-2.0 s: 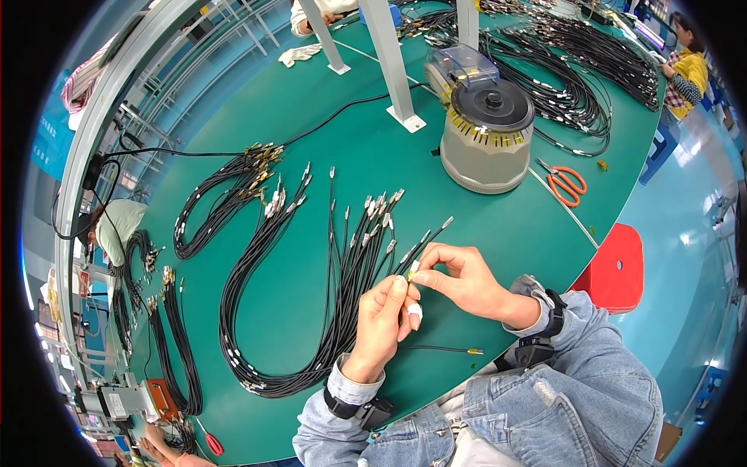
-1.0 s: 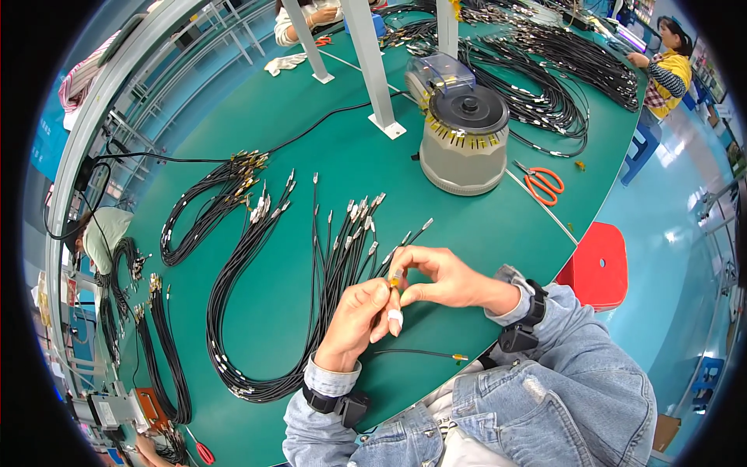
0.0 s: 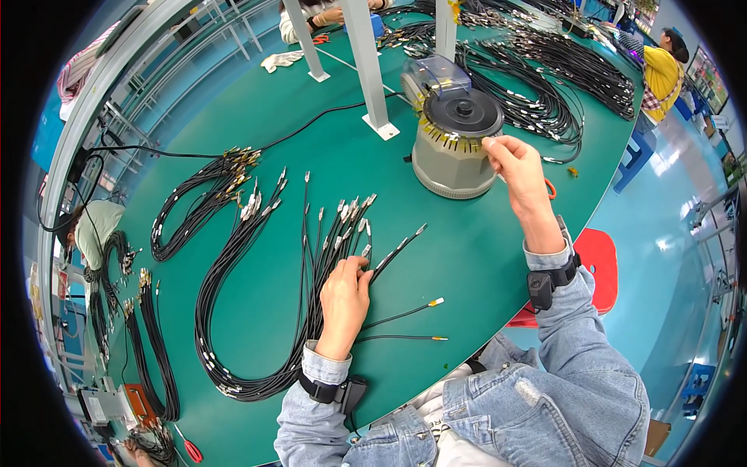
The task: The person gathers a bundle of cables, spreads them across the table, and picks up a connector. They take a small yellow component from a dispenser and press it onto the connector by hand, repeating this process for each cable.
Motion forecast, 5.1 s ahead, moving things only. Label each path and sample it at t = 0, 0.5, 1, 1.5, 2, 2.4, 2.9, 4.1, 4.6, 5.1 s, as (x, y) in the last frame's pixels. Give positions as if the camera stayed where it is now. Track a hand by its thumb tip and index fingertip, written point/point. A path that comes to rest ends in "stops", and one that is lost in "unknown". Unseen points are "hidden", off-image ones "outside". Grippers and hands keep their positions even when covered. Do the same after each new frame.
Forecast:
black cable with metal connector: (365, 253) (371, 230) (366, 228) (402, 253) (404, 254) (394, 259) stops
small yellow tape piece: (483, 145) (449, 183) (397, 239) (403, 216) (410, 207) (409, 213) (387, 262) stops
left hand: (369, 273)/(363, 266) (361, 267)/(363, 261) (370, 240)/(375, 229) (406, 259)/(410, 254) (368, 319)/(362, 306) (395, 274)/(401, 266) (385, 274)/(387, 261) (387, 274)/(391, 268) unknown
right hand: (487, 143)/(483, 149) (455, 190)/(456, 200) (406, 245)/(405, 246) (407, 242)/(405, 225) (408, 238)/(409, 217) (411, 238)/(409, 225) (397, 271)/(400, 273) stops

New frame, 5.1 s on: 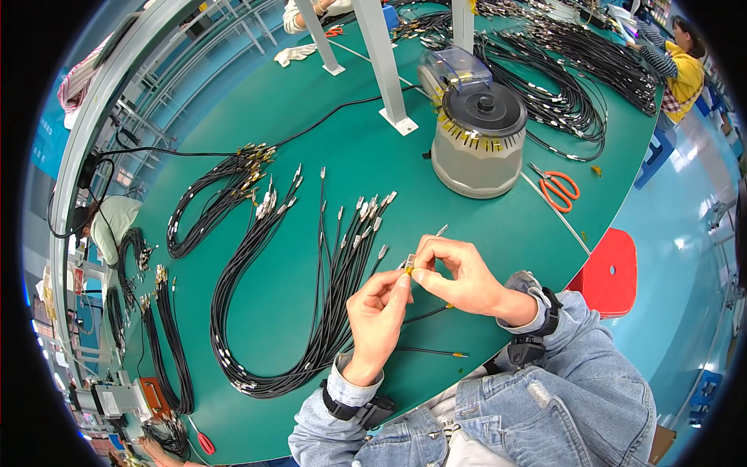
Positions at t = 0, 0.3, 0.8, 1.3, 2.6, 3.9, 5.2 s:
black cable with metal connector: (409, 267) (409, 267) (405, 268) (402, 268) (395, 265) (403, 268) (433, 284)
small yellow tape piece: (409, 270) (409, 270) (405, 270) (403, 271) (397, 264) (403, 269) (436, 284)
left hand: (404, 279)/(409, 274) (405, 279)/(410, 275) (395, 273)/(407, 284) (391, 272)/(407, 284) (394, 278)/(394, 282) (391, 279)/(404, 287) (429, 293)/(434, 296)
right hand: (418, 277)/(423, 277) (418, 275)/(422, 276) (416, 275)/(417, 276) (415, 273)/(413, 279) (416, 265)/(407, 262) (413, 270)/(413, 273) (443, 224)/(432, 236)

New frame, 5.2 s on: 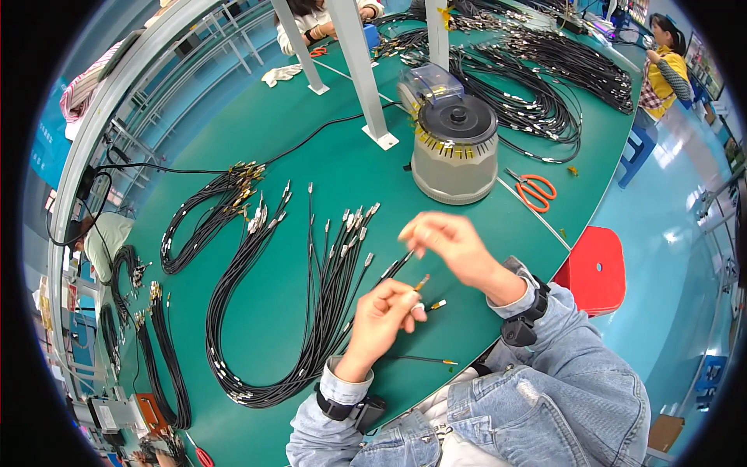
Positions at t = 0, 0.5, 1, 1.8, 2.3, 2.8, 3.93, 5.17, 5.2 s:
black cable with metal connector: (418, 287) (437, 284) (437, 284) hidden hidden hidden hidden hidden hidden
black cable with metal connector: (366, 264) (366, 264) (369, 267) (380, 287) (375, 295) (367, 283) (375, 289) (368, 292) (368, 292)
small yellow tape piece: (420, 285) (440, 279) (440, 279) hidden hidden hidden hidden hidden hidden
small yellow tape piece: hidden (467, 152) (448, 177) (382, 248) (381, 248) (376, 287) (377, 291) stops
left hand: (414, 294)/(419, 298) (385, 287)/(378, 277) (375, 282)/(367, 282) (368, 305)/(368, 304) (367, 322)/(363, 312) (366, 294)/(372, 283) (372, 300)/(377, 287) (360, 294)/(371, 302) (359, 293)/(371, 302)
right hand: (423, 228)/(413, 240) (475, 150)/(471, 157) (456, 179)/(451, 186) (387, 278)/(385, 254) (387, 290)/(384, 256) (384, 297)/(383, 291) (383, 294)/(388, 296) (384, 295)/(380, 294) (384, 295)/(379, 294)

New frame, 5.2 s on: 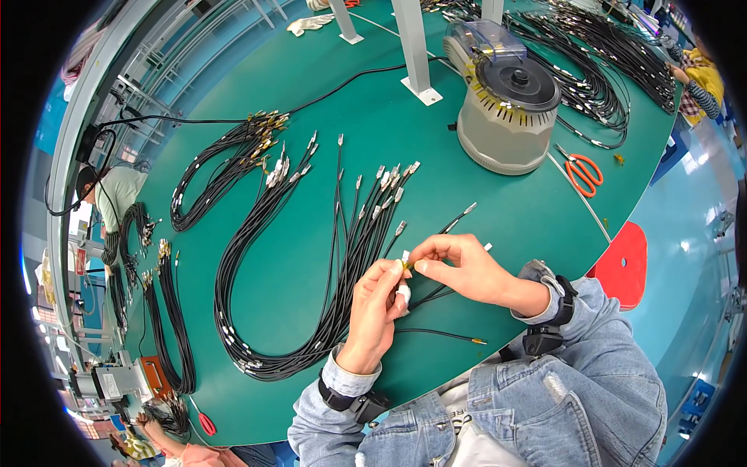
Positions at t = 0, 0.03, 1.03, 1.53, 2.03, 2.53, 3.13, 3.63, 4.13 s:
black cable with metal connector: (404, 264) (404, 264) (409, 263) (406, 263) (411, 267) (411, 264) (409, 265) (411, 269) (416, 275)
left hand: (393, 264)/(405, 275) (393, 264)/(404, 275) (399, 263)/(407, 270) (398, 264)/(404, 268) (399, 267)/(408, 278) (405, 272)/(417, 280) (402, 273)/(416, 283) (399, 271)/(418, 292) (410, 280)/(424, 302)

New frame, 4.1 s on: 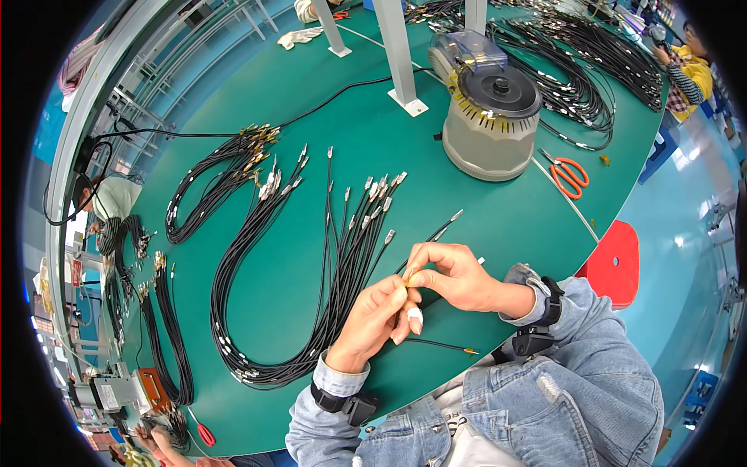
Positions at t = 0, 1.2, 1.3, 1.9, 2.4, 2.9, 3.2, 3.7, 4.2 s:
black cable with metal connector: (406, 281) (466, 267) (466, 267) (466, 267) hidden hidden hidden hidden hidden
black cable with metal connector: hidden (450, 222) (443, 218) (408, 226) (414, 242) (416, 244) (417, 245) (419, 245) (413, 248)
small yellow tape piece: (406, 281) (471, 263) (471, 263) (471, 263) hidden hidden hidden hidden hidden
small yellow tape piece: hidden (506, 119) (508, 115) (438, 214) (416, 244) stops
left hand: (400, 286)/(414, 307) (399, 270)/(395, 261) (399, 263)/(395, 256) (408, 241)/(408, 237) (406, 250)/(416, 242) (410, 255)/(417, 246) (411, 255)/(416, 247) (414, 256)/(418, 249) (406, 253)/(411, 255)
right hand: (413, 281)/(410, 280) (517, 118)/(506, 121) (515, 127)/(503, 128) (446, 220)/(448, 228) (424, 253)/(434, 256) (425, 253)/(434, 256) (425, 252)/(435, 254) (428, 252)/(436, 255) (425, 257)/(431, 257)

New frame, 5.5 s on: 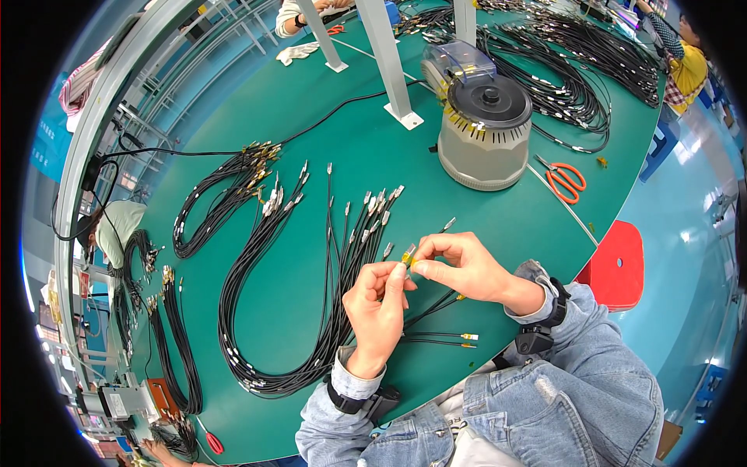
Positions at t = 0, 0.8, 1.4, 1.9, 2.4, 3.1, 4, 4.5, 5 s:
black cable with metal connector: (407, 258) (410, 261) (411, 259) (403, 257) (411, 267) (436, 279) (458, 279) stops
small yellow tape piece: (407, 259) (410, 262) (411, 260) (403, 257) (411, 268) (440, 277) (464, 274) stops
small yellow tape piece: hidden hidden hidden hidden hidden hidden (486, 120) (445, 165) (436, 234)
left hand: (402, 269)/(402, 271) (401, 271)/(405, 277) (397, 266)/(410, 276) (391, 263)/(406, 273) (400, 268)/(414, 286) (428, 291)/(434, 290) (395, 271)/(388, 265) (436, 236)/(431, 228) (423, 242)/(427, 230)
right hand: (419, 269)/(416, 271) (418, 269)/(417, 271) (418, 269)/(417, 265) (415, 270)/(412, 257) (416, 267)/(414, 264) (444, 217)/(432, 227) (490, 124)/(481, 130) (456, 169)/(446, 170) (444, 237)/(448, 244)

